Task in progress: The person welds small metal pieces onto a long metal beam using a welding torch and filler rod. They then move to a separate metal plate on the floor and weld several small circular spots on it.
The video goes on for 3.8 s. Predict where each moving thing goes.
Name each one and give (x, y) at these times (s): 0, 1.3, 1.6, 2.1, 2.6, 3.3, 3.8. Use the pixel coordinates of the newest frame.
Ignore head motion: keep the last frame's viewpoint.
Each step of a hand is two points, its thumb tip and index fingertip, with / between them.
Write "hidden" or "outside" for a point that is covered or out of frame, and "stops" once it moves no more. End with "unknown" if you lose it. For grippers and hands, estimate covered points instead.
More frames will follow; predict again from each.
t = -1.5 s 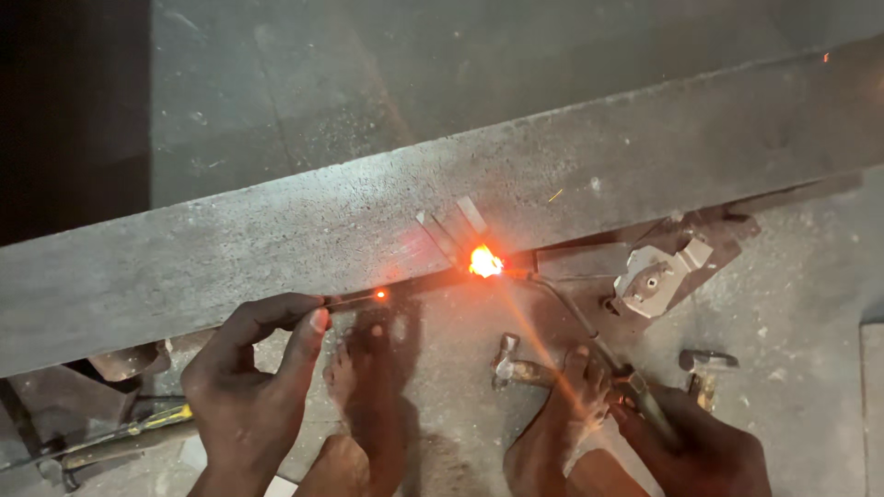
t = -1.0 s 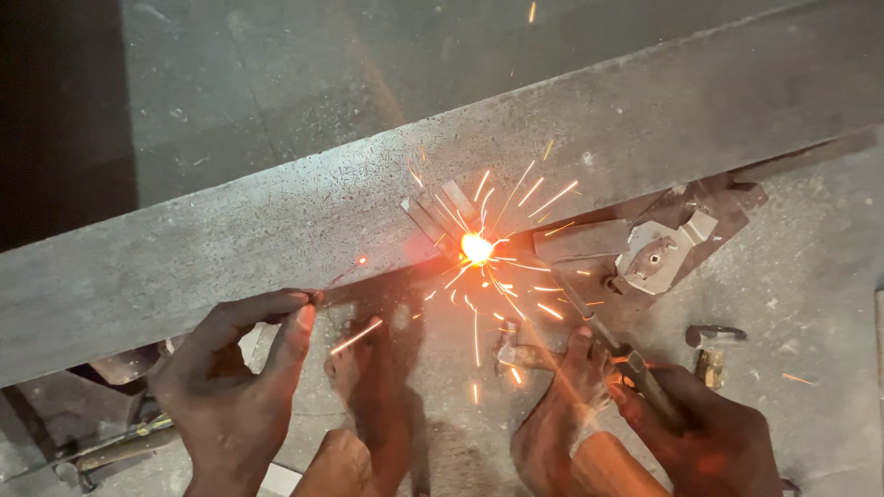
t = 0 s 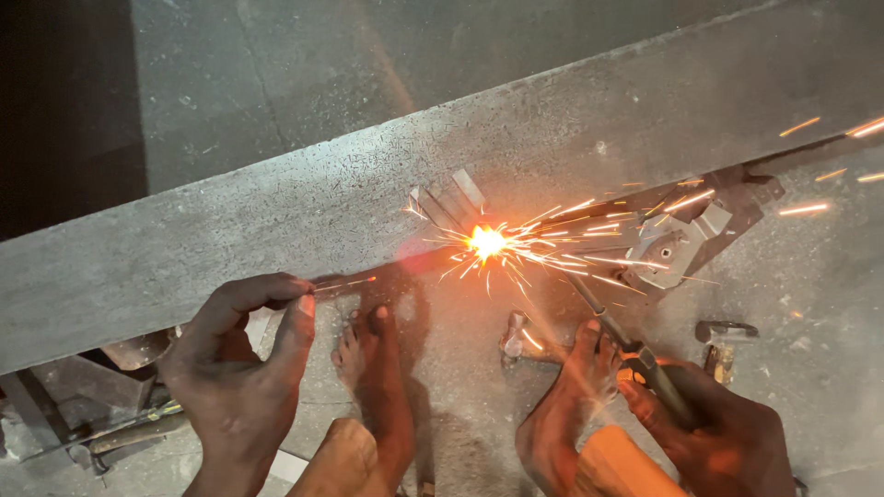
gas welding torch: (624, 342) (646, 327) (622, 312) (619, 322) (611, 332) stops
short filler rod stub: (338, 284) (319, 263) (348, 297) hidden hidden hidden hidden
left hand: (304, 303)/(291, 284) (289, 296)/(273, 279) (338, 312)/(319, 300) (416, 321)/(404, 319) (417, 321)/(403, 309) (459, 226)/(468, 220) (469, 228)/(469, 218)
right hand: (628, 394)/(638, 369) (644, 383)/(657, 352) (626, 371)/(645, 342) (624, 388)/(638, 354) (616, 396)/(631, 364) (623, 390)/(635, 360) (620, 390)/(634, 356)

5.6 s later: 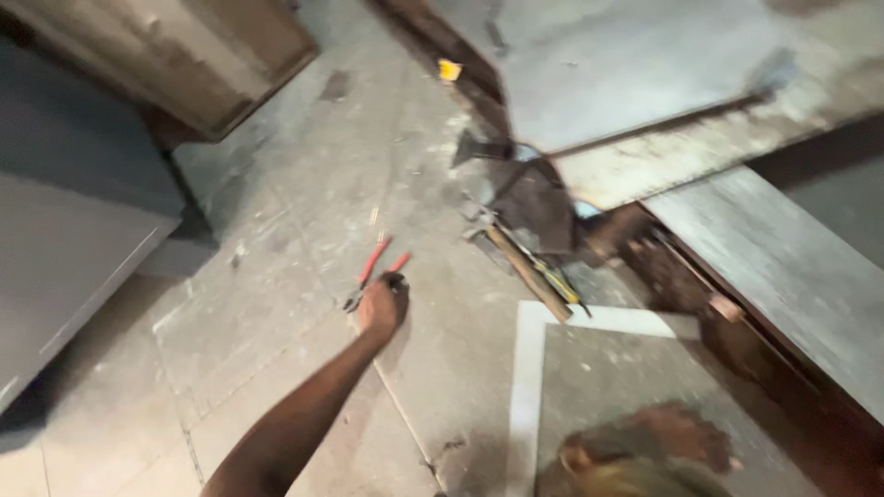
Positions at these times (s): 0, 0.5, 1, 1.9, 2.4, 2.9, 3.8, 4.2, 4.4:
long copper-colored filler rod: (398, 407) (400, 435) (470, 438) outside outside outside outside outside outside
left hand: (409, 284)/(409, 281) (361, 237)/(359, 237) (542, 326)/(537, 301) outside outside outside outside outside outside

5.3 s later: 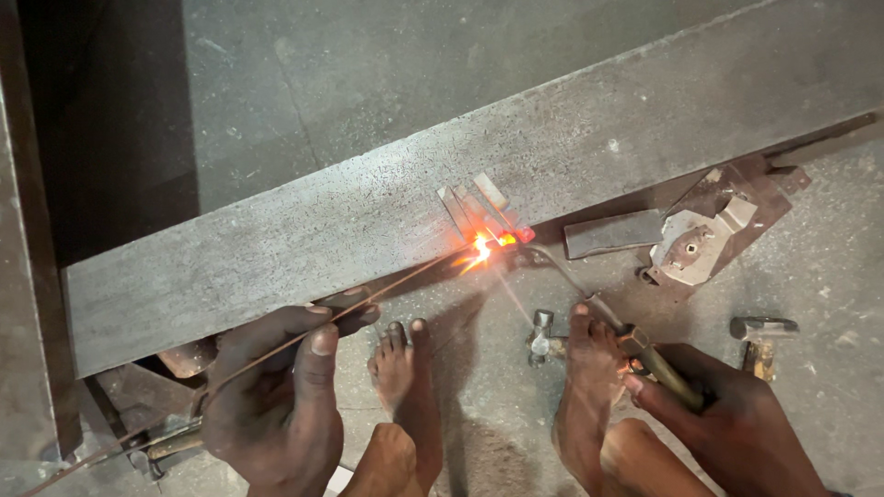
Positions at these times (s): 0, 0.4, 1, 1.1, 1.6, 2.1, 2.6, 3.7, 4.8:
right hand: (639, 388)/(647, 367) (635, 385)/(648, 365) (633, 386)/(646, 365) (633, 389)/(646, 366) (627, 388)/(642, 364) (626, 387)/(633, 355) (626, 389)/(635, 359) (629, 388)/(639, 358) (622, 385)/(631, 361)

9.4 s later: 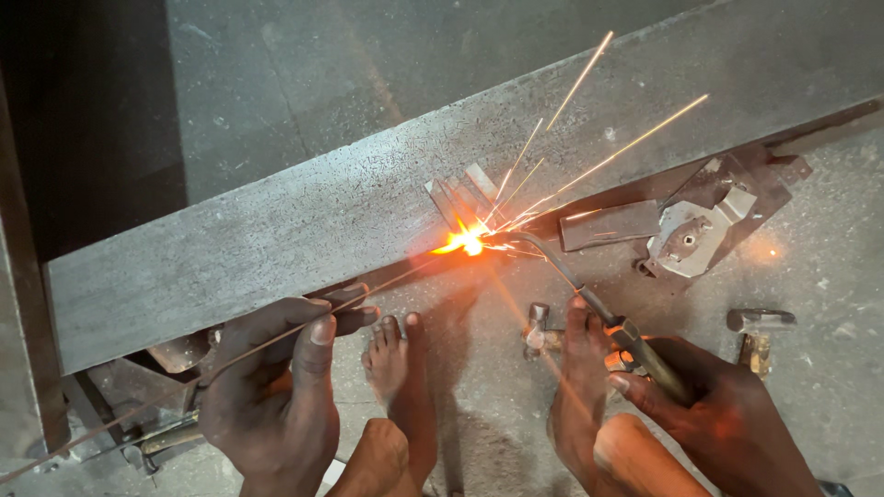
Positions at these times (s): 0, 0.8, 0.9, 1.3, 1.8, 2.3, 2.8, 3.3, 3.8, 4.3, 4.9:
gas welding torch: (610, 319) (611, 315) (612, 315) (623, 314) (617, 329) (621, 329) (626, 338) (633, 332) (644, 337) (644, 328) hidden
long copper-colored filler rod: (236, 360) (237, 354) (235, 354) (232, 359) (225, 408) (209, 415) stops
left hand: (325, 323)/(311, 309) (323, 318)/(316, 304) (325, 315)/(318, 303) (301, 327)/(293, 313) (303, 378)/(295, 360) (307, 368)/(309, 353) (311, 368)/(314, 349) (317, 368)/(317, 350) (306, 369)/(310, 350) (316, 367)/(316, 348) (326, 371)/(328, 351)
right hand: (626, 384)/(639, 351) (622, 377)/(637, 351) (623, 380)/(637, 348) (631, 378)/(648, 353) (624, 378)/(640, 340) (625, 381)/(642, 347) (622, 393)/(636, 361) (628, 385)/(647, 347) (639, 383)/(659, 347) (642, 379)/(661, 344) unknown

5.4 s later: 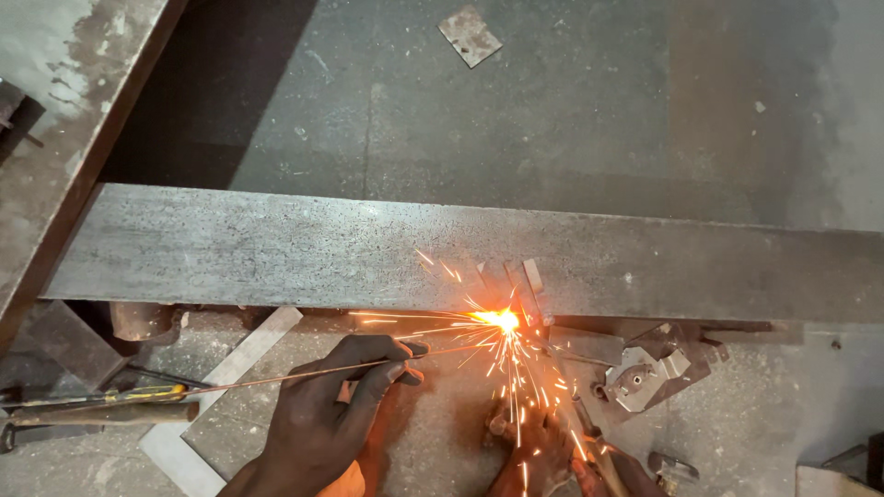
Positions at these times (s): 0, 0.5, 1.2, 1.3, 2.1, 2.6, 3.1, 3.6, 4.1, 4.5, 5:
long copper-colored filler rod: (251, 382) (249, 379) (253, 340) (253, 339) stops
left hand: (393, 369)/(398, 353) (394, 367)/(399, 350) (372, 340)/(379, 327) (371, 338)/(378, 326) (374, 335)/(381, 322) (376, 333)/(381, 323) stops

